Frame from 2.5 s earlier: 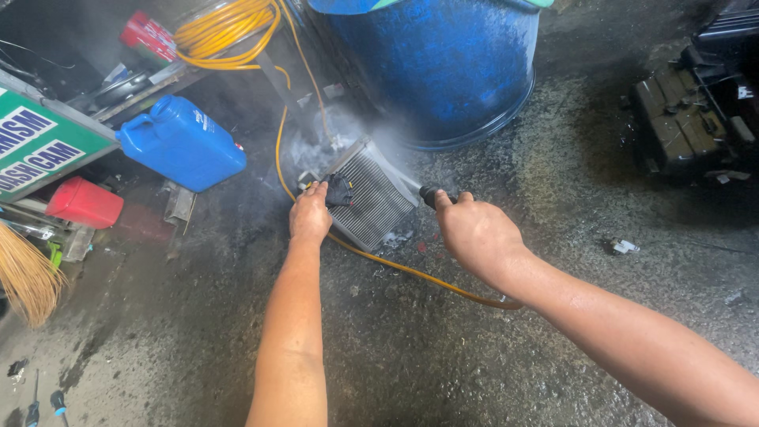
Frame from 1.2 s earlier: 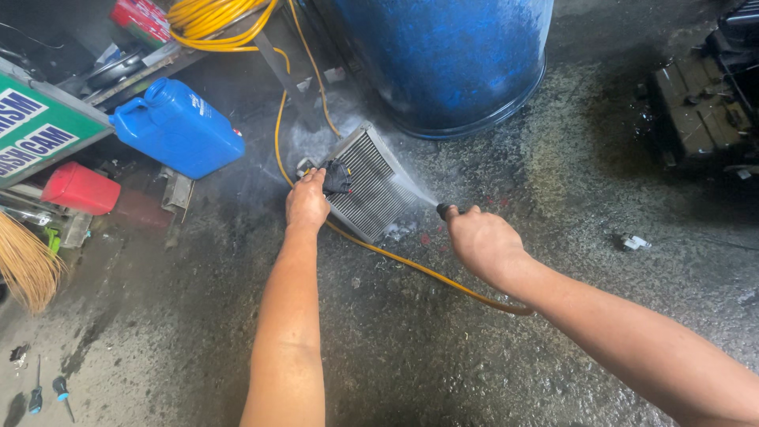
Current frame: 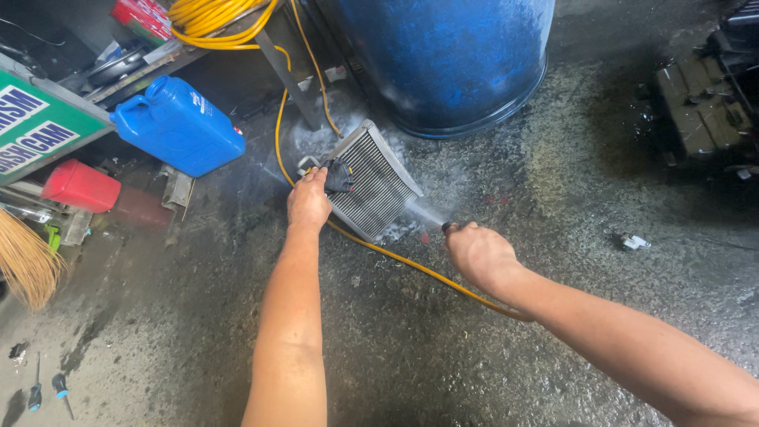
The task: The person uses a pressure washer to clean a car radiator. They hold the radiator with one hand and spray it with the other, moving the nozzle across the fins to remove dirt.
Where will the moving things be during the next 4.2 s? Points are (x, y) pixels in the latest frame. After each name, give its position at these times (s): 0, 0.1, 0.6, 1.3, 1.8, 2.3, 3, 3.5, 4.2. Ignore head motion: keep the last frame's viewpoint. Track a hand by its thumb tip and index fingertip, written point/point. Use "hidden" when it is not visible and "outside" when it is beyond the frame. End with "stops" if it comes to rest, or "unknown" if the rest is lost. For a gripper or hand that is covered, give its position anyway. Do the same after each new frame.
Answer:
black pressure washer nozzle with yellow hose: (451, 229) (448, 233) (438, 216) (431, 203) (427, 198) (425, 192) (418, 197) (422, 213) (429, 224)
right hand: (457, 243)/(459, 234) (459, 245)/(457, 237) (459, 233)/(448, 213) (467, 222)/(444, 193) (462, 221)/(439, 185) (461, 218)/(437, 180) (432, 233)/(429, 189) (438, 236)/(429, 205) (440, 242)/(438, 223)

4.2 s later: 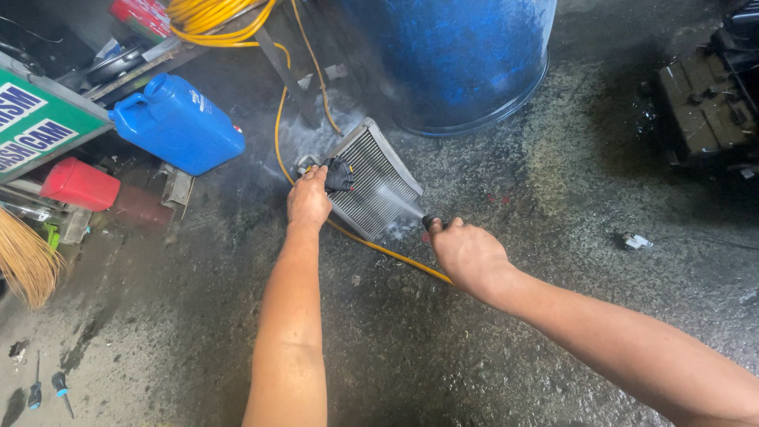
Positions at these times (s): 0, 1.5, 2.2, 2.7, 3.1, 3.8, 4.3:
black pressure washer nozzle with yellow hose: (431, 222) (438, 245) (424, 232) (421, 223) (419, 218) (416, 208) (413, 203)
right hand: (442, 240)/(440, 220) (455, 262)/(446, 242) (453, 252)/(432, 224) (447, 243)/(431, 216) (456, 243)/(427, 209) (454, 237)/(425, 198) (455, 229)/(423, 195)

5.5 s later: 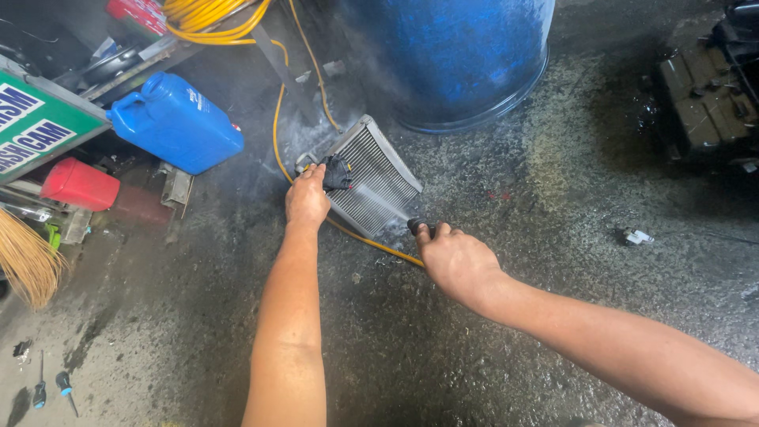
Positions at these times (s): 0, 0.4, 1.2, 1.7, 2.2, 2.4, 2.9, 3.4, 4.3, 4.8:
black pressure washer nozzle with yellow hose: (416, 227) (420, 234) (427, 246) (429, 250) (426, 255) (425, 254) (418, 242) (412, 234) (409, 225) (406, 221)
right hand: (447, 252)/(425, 220) (445, 256)/(429, 230) (446, 265)/(437, 243) (449, 271)/(437, 246) (444, 277)/(433, 253) (443, 275)/(431, 250) (442, 265)/(425, 236) (435, 258)/(419, 229) (438, 252)/(419, 219) (447, 252)/(415, 216)

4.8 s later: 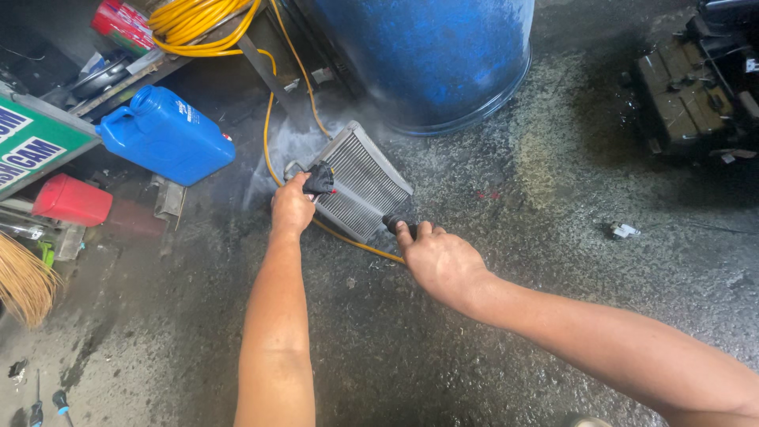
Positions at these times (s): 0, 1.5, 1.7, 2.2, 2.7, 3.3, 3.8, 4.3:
black pressure washer nozzle with yellow hose: (394, 224) (397, 241) (400, 243) (406, 250) (413, 255) (417, 261) (413, 265) (406, 257)
right hand: (436, 253)/(403, 218) (431, 269)/(406, 237) (433, 270)/(409, 239) (436, 275)/(415, 246) (436, 277)/(419, 250) (437, 281)/(423, 257) (435, 282)/(421, 260) (431, 278)/(414, 252)

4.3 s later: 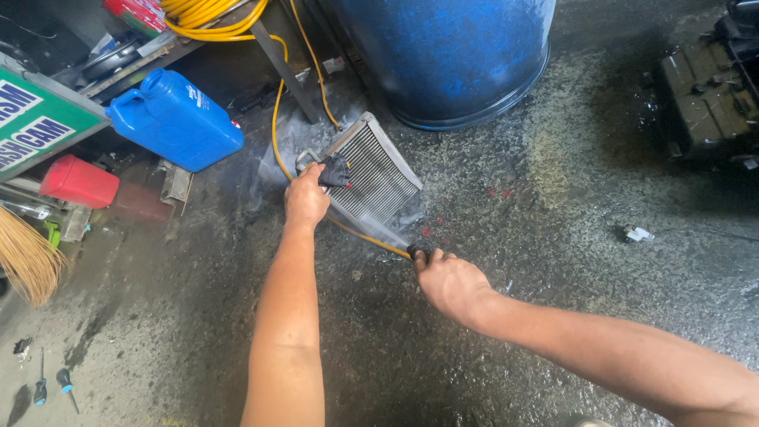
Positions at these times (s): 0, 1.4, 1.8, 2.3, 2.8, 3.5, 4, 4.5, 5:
black pressure washer nozzle with yellow hose: (416, 251) (399, 229) (396, 226) (398, 234) (404, 244) (411, 257) (434, 251) (491, 190) (533, 156)
left hand: (321, 189)/(322, 165) (317, 188)/(318, 163) (319, 187)/(318, 162) (318, 189)/(318, 164) (315, 189)/(318, 163) (318, 190)/(318, 166) (316, 195)/(319, 168) (345, 203)/(327, 174) (356, 192)/(334, 175)
right hand: (440, 274)/(424, 247) (440, 265)/(410, 225) (443, 263)/(409, 224) (438, 264)/(407, 229) (441, 273)/(412, 241) (449, 279)/(419, 254) (458, 267)/(442, 246) (506, 194)/(500, 193) (560, 171)/(545, 151)

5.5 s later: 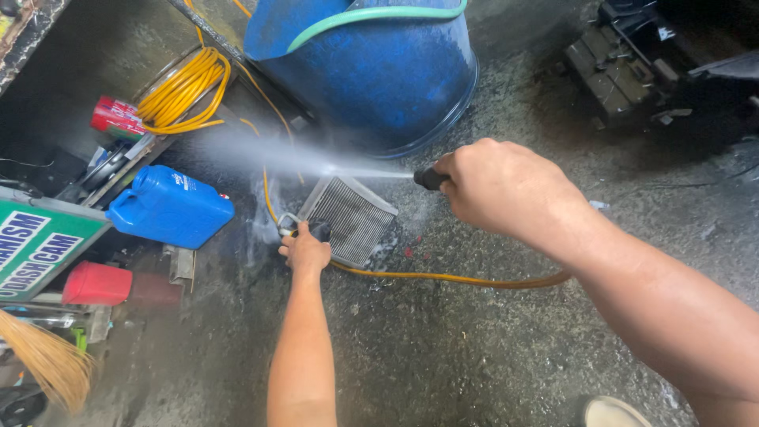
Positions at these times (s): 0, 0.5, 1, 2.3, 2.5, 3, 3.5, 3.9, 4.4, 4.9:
silver finned car radiator core: (349, 221) (346, 218) (350, 212) (361, 225) (359, 230) (363, 236) (355, 216) (338, 219) (331, 217) (323, 212)
black pressure washer nozzle with yellow hose: (428, 179) (389, 209) (366, 232) (256, 274) (225, 295) (207, 305) (204, 312) (199, 313) (233, 293) (230, 297)
left hand: (326, 247)/(303, 222) (344, 261)/(322, 232) (353, 264)/(332, 236) (370, 245)/(363, 231) (373, 243)/(363, 230) (400, 237)/(381, 219) (381, 215)/(372, 208) (380, 204)/(363, 200) (369, 191)/(355, 187) (354, 185)/(339, 183)
right hand: (457, 186)/(441, 175) (421, 224)/(413, 222) (390, 256)/(395, 247) (281, 285)/(296, 274) (247, 307)/(269, 297) (221, 316)/(244, 306) (214, 320)/(239, 310) (208, 326)/(229, 313) (231, 289)/(244, 278) (220, 291)/(236, 277)

